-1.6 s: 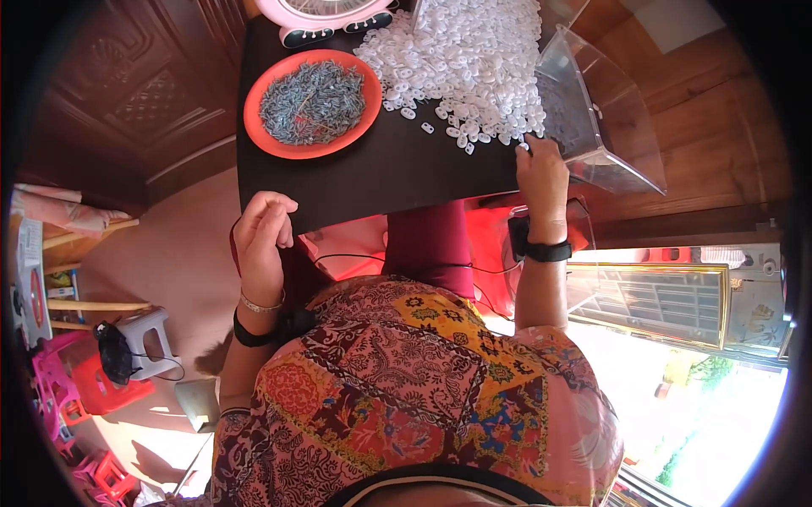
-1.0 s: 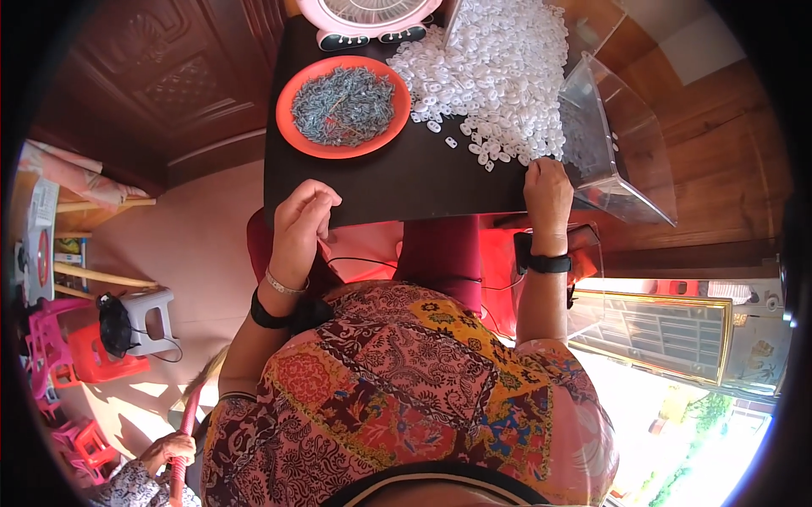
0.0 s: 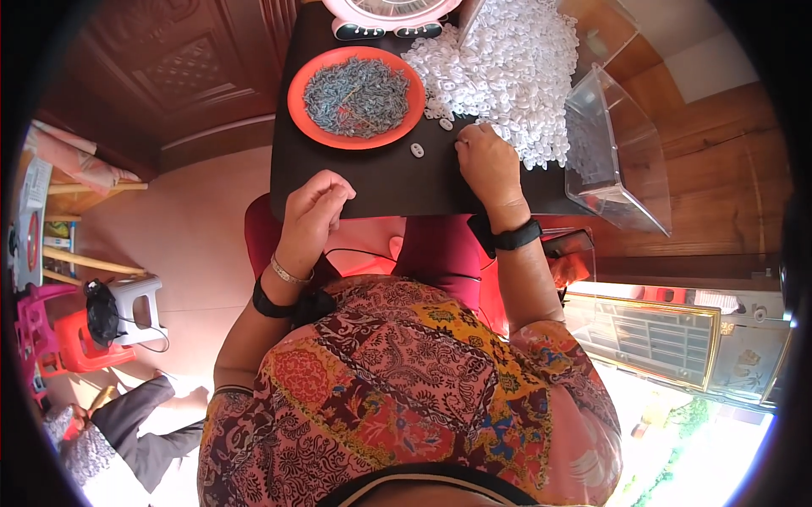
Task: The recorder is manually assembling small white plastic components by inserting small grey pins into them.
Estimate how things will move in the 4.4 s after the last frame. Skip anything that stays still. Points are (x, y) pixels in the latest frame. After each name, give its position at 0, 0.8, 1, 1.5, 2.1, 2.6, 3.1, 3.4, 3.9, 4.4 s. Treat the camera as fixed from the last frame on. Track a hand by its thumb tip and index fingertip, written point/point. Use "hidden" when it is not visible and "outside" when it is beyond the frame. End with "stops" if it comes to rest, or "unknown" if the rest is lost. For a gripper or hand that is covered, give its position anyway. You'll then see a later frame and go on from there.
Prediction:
white oval plastic piece: hidden (365, 187) (359, 180) (353, 176) (348, 171) (355, 170) (303, 185) (268, 204) (314, 200) (327, 203)
left hand: (342, 187)/(349, 199) (365, 188)/(366, 198) (357, 183)/(361, 195) (349, 177)/(354, 190) (345, 168)/(351, 186) (351, 167)/(357, 185) (298, 184)/(307, 197) (265, 205)/(274, 219) (309, 203)/(322, 214) (325, 208)/(327, 217)
right hand: (459, 142)/(463, 141) (382, 172)/(377, 168) (457, 115)/(455, 117) (461, 106)/(461, 109) (468, 103)/(463, 106) (462, 107)/(463, 109) (441, 117)/(447, 115) (447, 109)/(449, 101) (343, 186)/(338, 187) (333, 196)/(336, 198)

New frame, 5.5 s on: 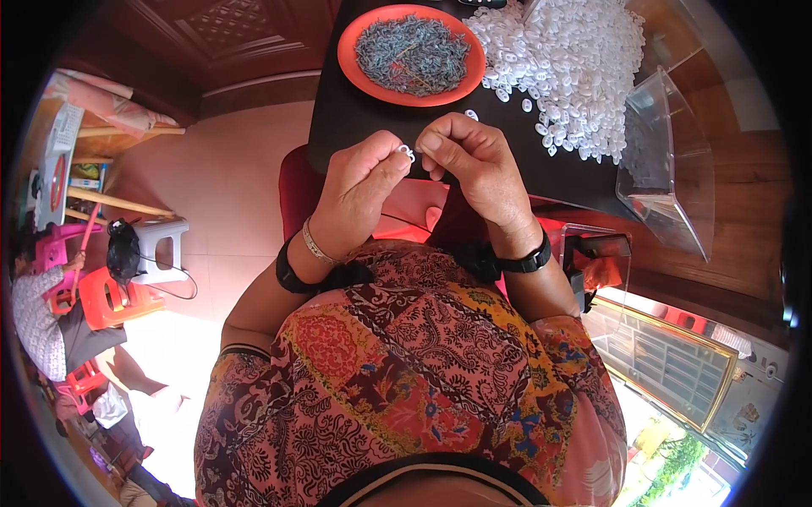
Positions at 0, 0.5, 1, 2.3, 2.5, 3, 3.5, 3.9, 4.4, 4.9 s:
white oval plastic piece: (406, 152) (411, 154) (412, 155) (415, 142) (408, 137) (418, 140) (430, 137) (427, 137) (429, 139) (439, 140)
white oval plastic piece: (471, 115) (471, 115) (471, 115) (471, 115) (471, 115) (465, 113) (427, 129) (425, 127) (412, 133) (420, 135)
small grey pin: (415, 152) (418, 153) (420, 152) (422, 137) (414, 131) (423, 134) (436, 132) (433, 130) hidden hidden
left hand: (405, 157)/(399, 171) (408, 160)/(402, 173) (408, 160)/(403, 171) (414, 144)/(412, 164) (404, 137)/(404, 157) (413, 137)/(412, 159) (429, 134)/(428, 157) (423, 138)/(422, 157) (428, 137)/(426, 156) (428, 125)/(439, 144)
right hand: (424, 141)/(421, 150) (423, 145)/(422, 154) (424, 147)/(424, 154) (495, 114)/(494, 111) (499, 114)/(504, 109) (479, 113)/(477, 111) (460, 122)/(447, 121) (453, 126)/(448, 116) (442, 137)/(440, 125) (437, 148)/(451, 123)

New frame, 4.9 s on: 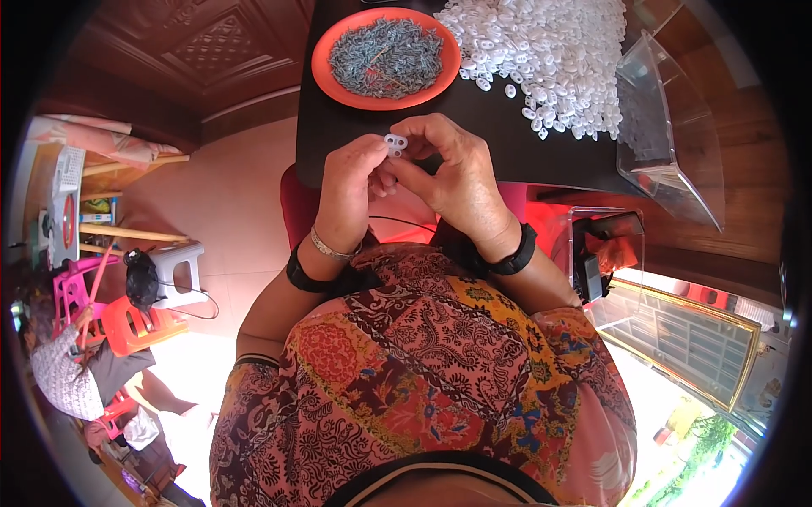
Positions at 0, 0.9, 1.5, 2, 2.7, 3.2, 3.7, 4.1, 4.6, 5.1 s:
white oval plastic piece: (395, 152) (396, 160) (401, 166) (403, 167) (417, 158) (738, 109) hidden hidden hidden hidden
white oval plastic piece: (396, 142) (394, 151) (397, 159) (400, 164) (414, 155) (736, 107) hidden hidden hidden hidden
left hand: (381, 140)/(398, 155) (378, 147)/(397, 159) (379, 150)/(395, 164) (385, 156)/(394, 176) (399, 153)/(398, 177) (430, 151)/(435, 171) (417, 158)/(424, 179) (408, 158)/(413, 179) (518, 148)/(536, 138) (509, 158)/(527, 150)
right hand: (393, 161)/(402, 134) (395, 176)/(394, 141) (391, 181)/(391, 144) (391, 184)/(392, 152) (402, 178)/(406, 148) (720, 98)/(733, 97) (536, 75)/(533, 73) (529, 68)/(524, 68) (508, 20)/(500, 16) (495, 49)/(499, 44)

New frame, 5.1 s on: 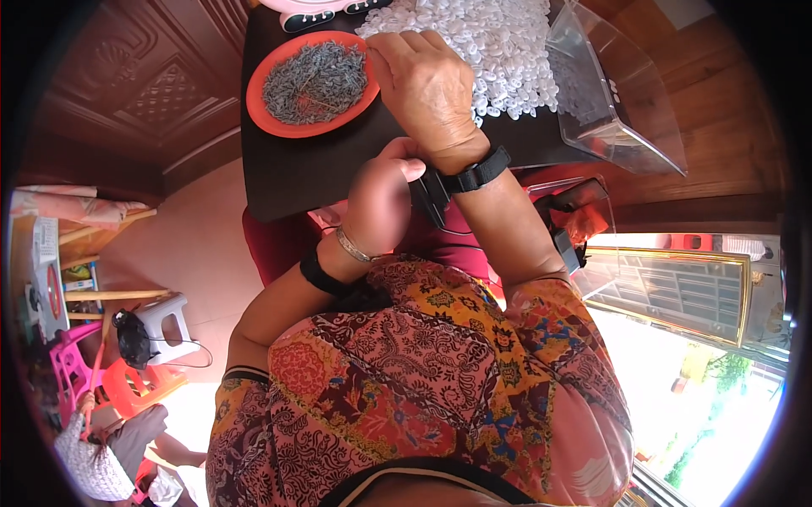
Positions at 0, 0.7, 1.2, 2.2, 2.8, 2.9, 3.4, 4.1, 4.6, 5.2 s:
white oval plastic piece: hidden hidden hidden hidden hidden hidden hidden (339, 129) (329, 147) (320, 165)
left hand: (412, 162)/(433, 148) (303, 126)/(335, 131) (181, 114)/(196, 106) (212, 101)/(237, 102) (325, 159)/(345, 172) (312, 162)/(334, 173) (308, 158)/(335, 149) (320, 145)/(343, 143) (331, 165)/(336, 175) (311, 166)/(320, 177)
right hand: (377, 55)/(379, 49) (433, 81)/(433, 78) (265, 260)/(257, 190) (398, 86)/(392, 79) (420, 83)/(423, 86) (421, 87)/(426, 88) (412, 91)/(405, 87) (351, 126)/(346, 121) (346, 165)/(345, 159) (434, 93)/(433, 96)

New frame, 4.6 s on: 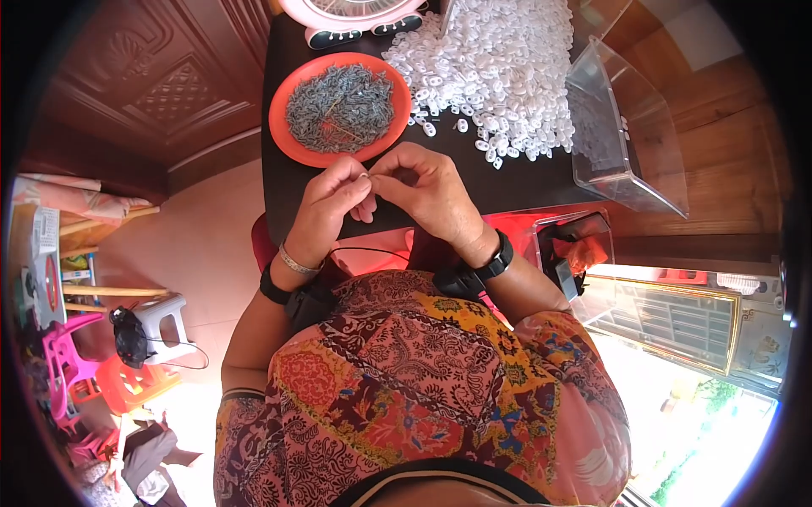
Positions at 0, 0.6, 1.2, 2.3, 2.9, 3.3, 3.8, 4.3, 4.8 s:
white oval plastic piece: (364, 162) (352, 178) (335, 178) hidden (322, 208) (317, 203) (316, 202) (322, 200) (327, 195)
left hand: (365, 178)/(368, 188) (344, 178)/(351, 189) (328, 179)/(337, 188) (308, 187)/(330, 206) (318, 207)/(319, 221) (316, 207)/(320, 217) (314, 204)/(320, 213) (320, 203)/(324, 211) (326, 197)/(328, 205)
right hand: (378, 180)/(377, 175) (456, 120)/(455, 123) (454, 92)/(450, 87) (337, 203)/(324, 198) (329, 209)/(321, 201) (337, 205)/(325, 196) (335, 200)/(328, 188) (338, 199)/(333, 189) (346, 196)/(341, 183)

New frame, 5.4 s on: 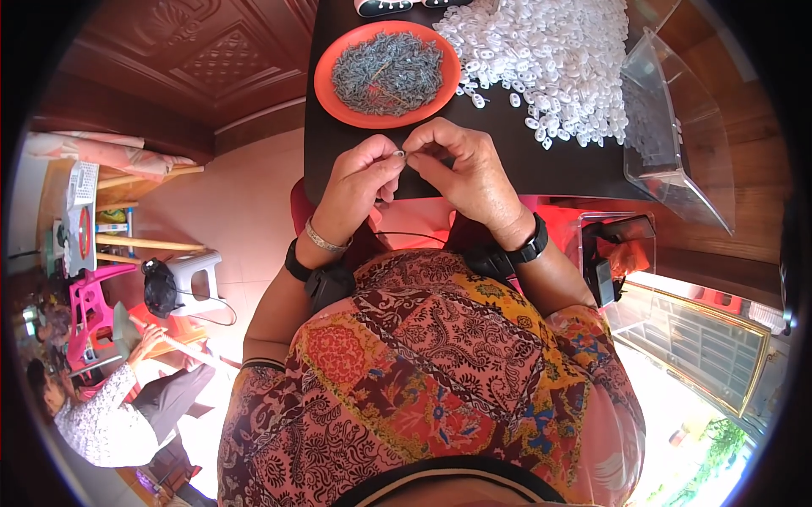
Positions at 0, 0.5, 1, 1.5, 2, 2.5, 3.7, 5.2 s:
white oval plastic piece: (400, 155) (403, 154) (406, 156) (400, 140) (401, 145) (402, 112) (396, 124) (425, 131)
small grey pin: (406, 155) (407, 150) (408, 146) (410, 142) (411, 145) (410, 106) (402, 118) hidden
white oval plastic piece: (478, 100) (478, 100) (478, 100) (481, 97) (484, 94) (467, 99) (410, 107) (425, 122)
left hand: (399, 158)/(399, 168) (402, 158)/(402, 169) (408, 160)/(407, 170) (397, 141)/(401, 157) (398, 146)/(402, 158) (389, 114)/(413, 122) (387, 122)/(402, 131) (407, 115)/(423, 130)
right hand: (416, 160)/(412, 148) (421, 159)/(420, 148) (424, 162)/(420, 155) (486, 98)/(491, 90) (487, 98)/(496, 94) (483, 97)/(475, 91) (421, 113)/(421, 106) (418, 144)/(424, 107)

